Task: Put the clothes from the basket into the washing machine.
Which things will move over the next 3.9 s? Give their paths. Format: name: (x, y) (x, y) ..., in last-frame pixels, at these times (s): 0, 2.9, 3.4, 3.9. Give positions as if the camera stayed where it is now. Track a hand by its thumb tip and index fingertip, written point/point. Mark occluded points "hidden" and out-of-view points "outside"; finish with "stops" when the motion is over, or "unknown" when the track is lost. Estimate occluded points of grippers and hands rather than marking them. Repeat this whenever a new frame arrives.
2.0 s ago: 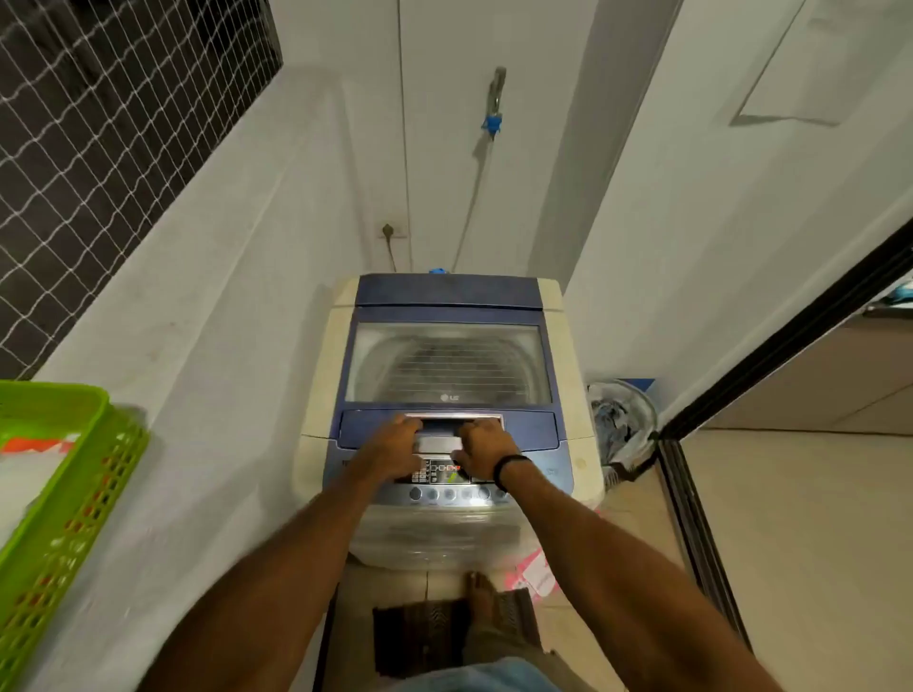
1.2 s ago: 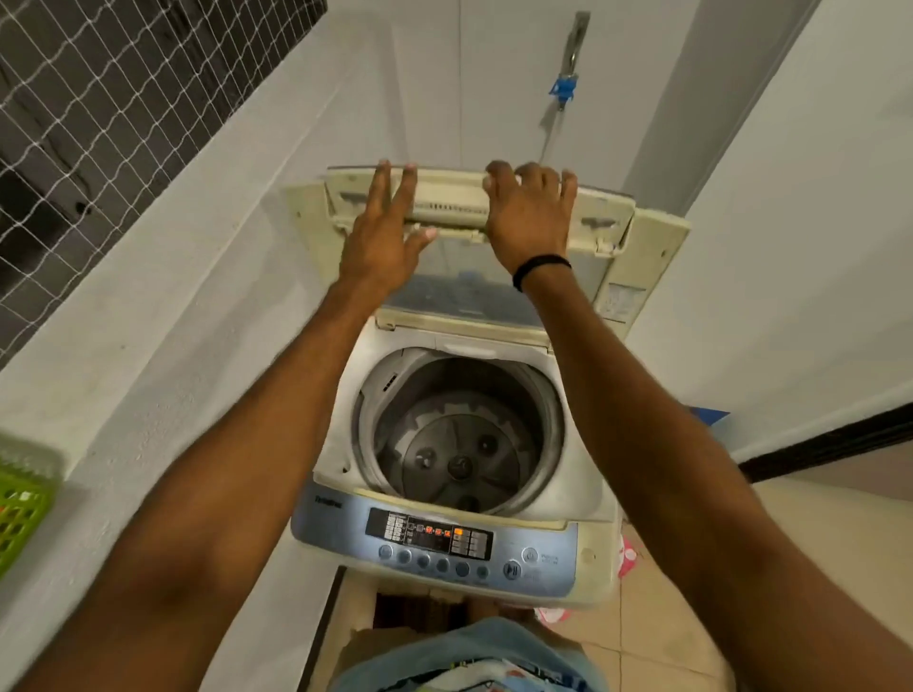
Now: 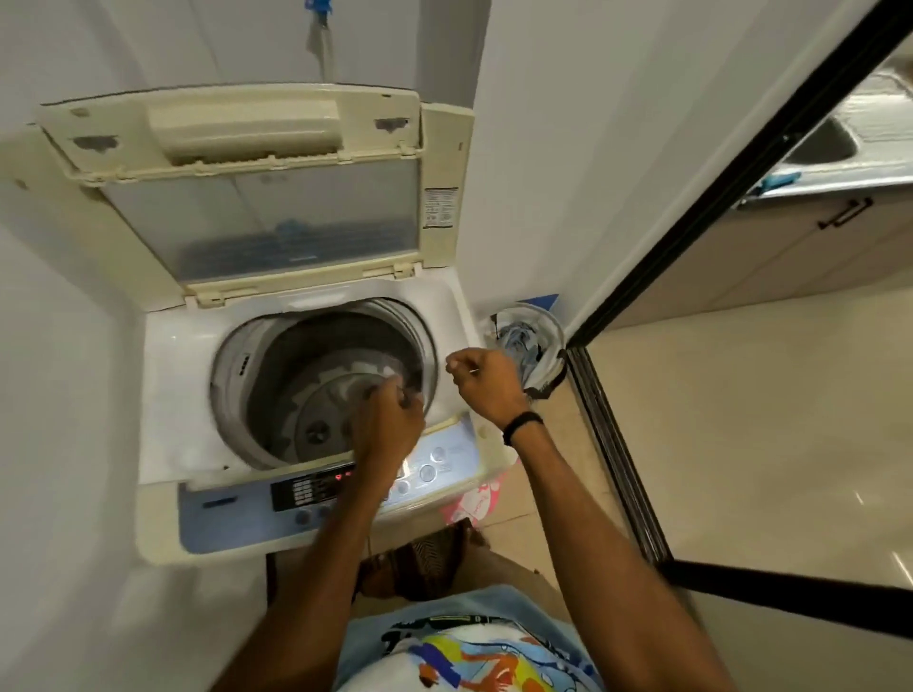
grey-blue garment: (521, 347) (445, 111) (350, 311) (279, 286)
left hand: (419, 393)/(406, 384) (478, 258)/(449, 258) (350, 316)/(318, 307) (388, 350)/(386, 349)

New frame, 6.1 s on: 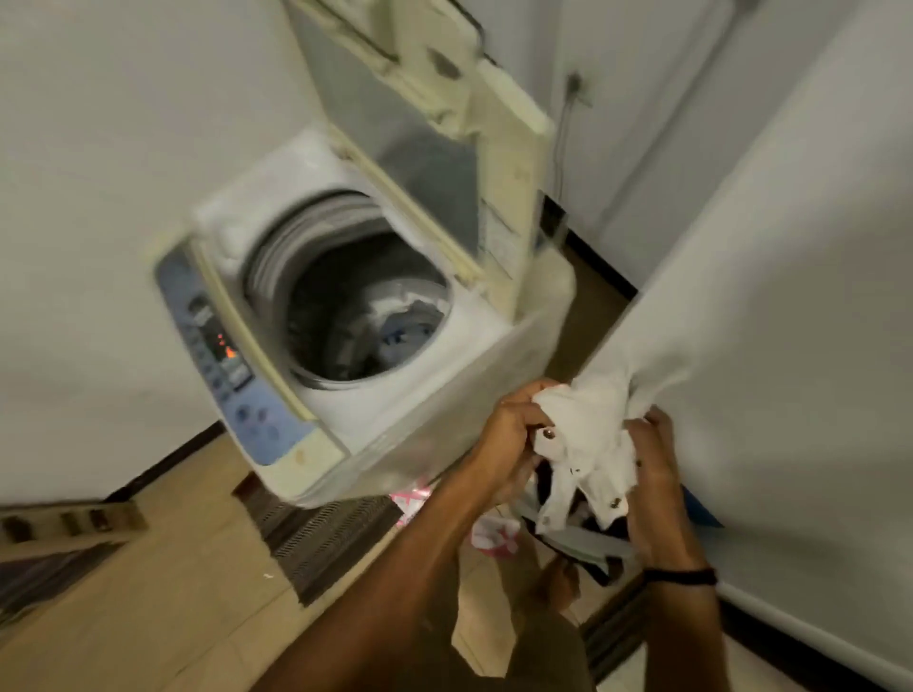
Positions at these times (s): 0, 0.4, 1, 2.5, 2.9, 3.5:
small white garment: hidden (417, 270) (383, 326) stops
black garment: (520, 485) (520, 485) (520, 485) (632, 509) (643, 585) (731, 391)

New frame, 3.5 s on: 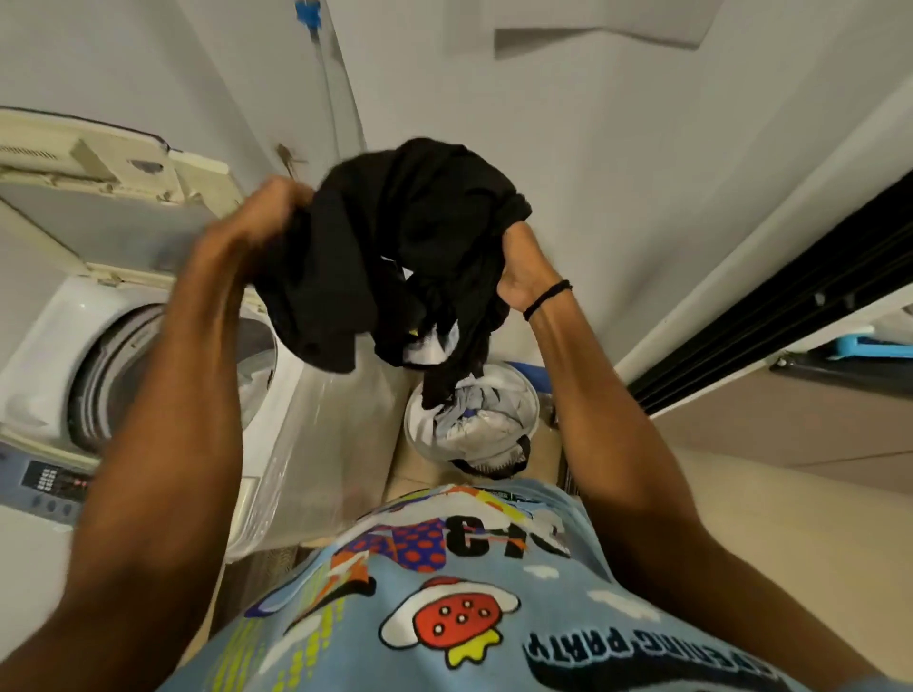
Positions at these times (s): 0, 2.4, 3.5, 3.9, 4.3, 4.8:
black garment: (399, 243) outside (258, 419) stops
white shirt: (478, 431) (478, 431) (478, 431) (478, 431) (469, 442) (481, 379)
left hand: (346, 232)/(350, 241) outside (333, 370)/(333, 353) (432, 423)/(430, 416) (444, 428)/(442, 423) (473, 386)/(460, 377)
right hand: (482, 201)/(455, 212) outside (420, 354)/(411, 352) (490, 418)/(489, 425) (485, 421)/(492, 416) (493, 332)/(485, 338)

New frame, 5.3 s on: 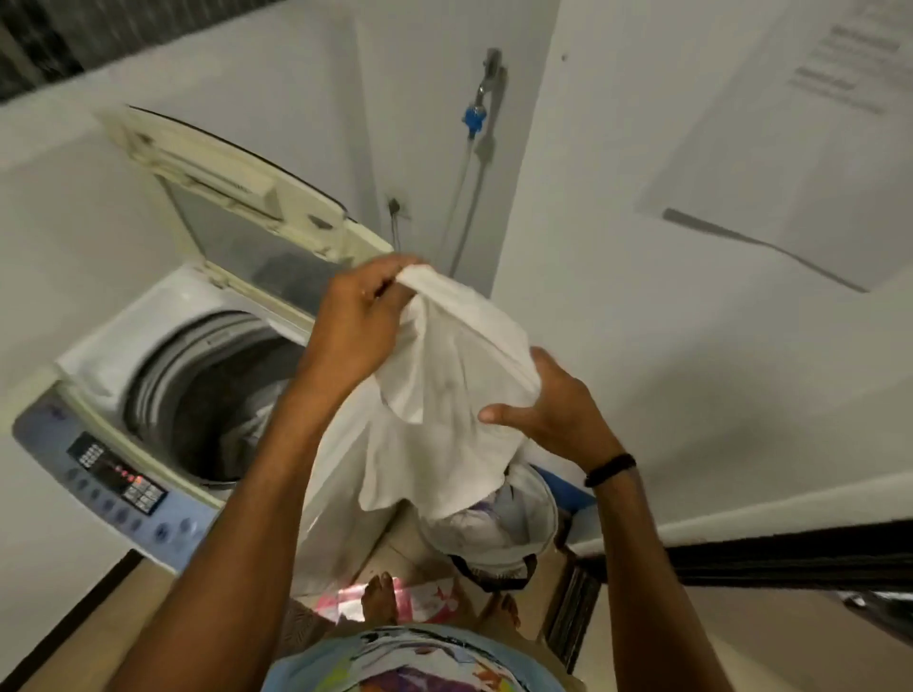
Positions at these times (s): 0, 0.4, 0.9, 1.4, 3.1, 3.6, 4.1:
white shirt: (445, 392) (333, 307) (190, 266) (245, 339) hidden (287, 411) (287, 411)
blue and grey polo shirt: (492, 511) (492, 511) (492, 511) hidden (472, 506) (477, 473) (490, 401)
left hand: (405, 274)/(428, 262) (94, 167)/(109, 150) outside (106, 320)/(97, 318) (436, 535)/(438, 526) unknown
right hand: (474, 404)/(501, 377) (376, 255)/(363, 260) (174, 230)/(208, 200) (238, 292)/(247, 272) (499, 497)/(496, 504) unknown

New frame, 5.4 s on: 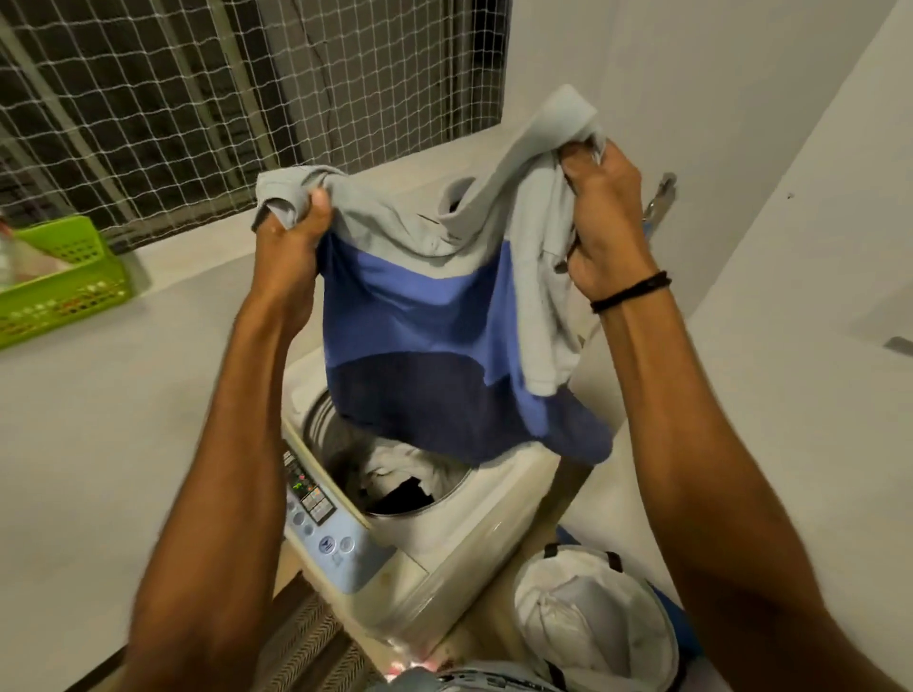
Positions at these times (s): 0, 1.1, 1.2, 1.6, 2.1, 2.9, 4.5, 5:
blue and grey polo shirt: (435, 314) (394, 478) stops
white shirt: (571, 614) (571, 614) (571, 614) (571, 614) (571, 614) (571, 614) (637, 599) (546, 487)
left hand: (327, 195)/(335, 185) (457, 406)/(443, 401) (493, 430)/(486, 423) (577, 525)/(569, 522) (560, 601)/(556, 601) (563, 639)/(562, 639) (657, 545)/(666, 551) (573, 444)/(581, 417)
right hand: (552, 150)/(541, 148) (491, 426)/(479, 417) (525, 445)/(512, 435) (621, 536)/(604, 539) (604, 637)/(605, 636) (596, 648)/(593, 645) (660, 605)/(673, 594) (617, 456)/(621, 439)

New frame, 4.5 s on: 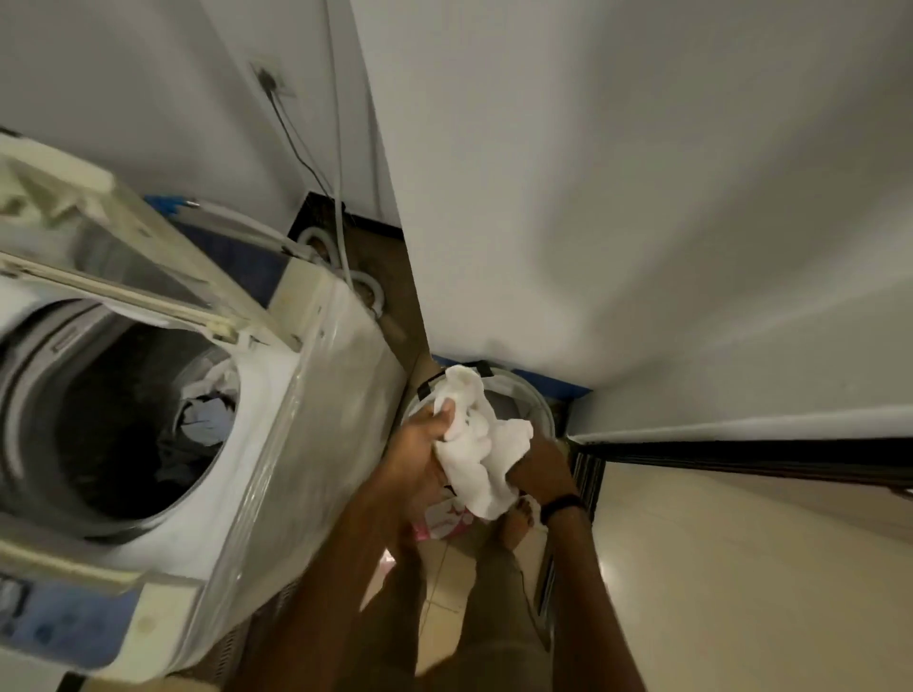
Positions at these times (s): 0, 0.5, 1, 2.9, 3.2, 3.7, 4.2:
white shirt: (475, 442) (293, 412) outside (188, 402) stops
white garment: hidden hidden (465, 436) (465, 436) (465, 436) (462, 431) (521, 420)
left hand: (455, 410)/(469, 408) outside/(17, 451) unknown
right hand: (489, 451)/(505, 424) (250, 414)/(264, 367) unknown

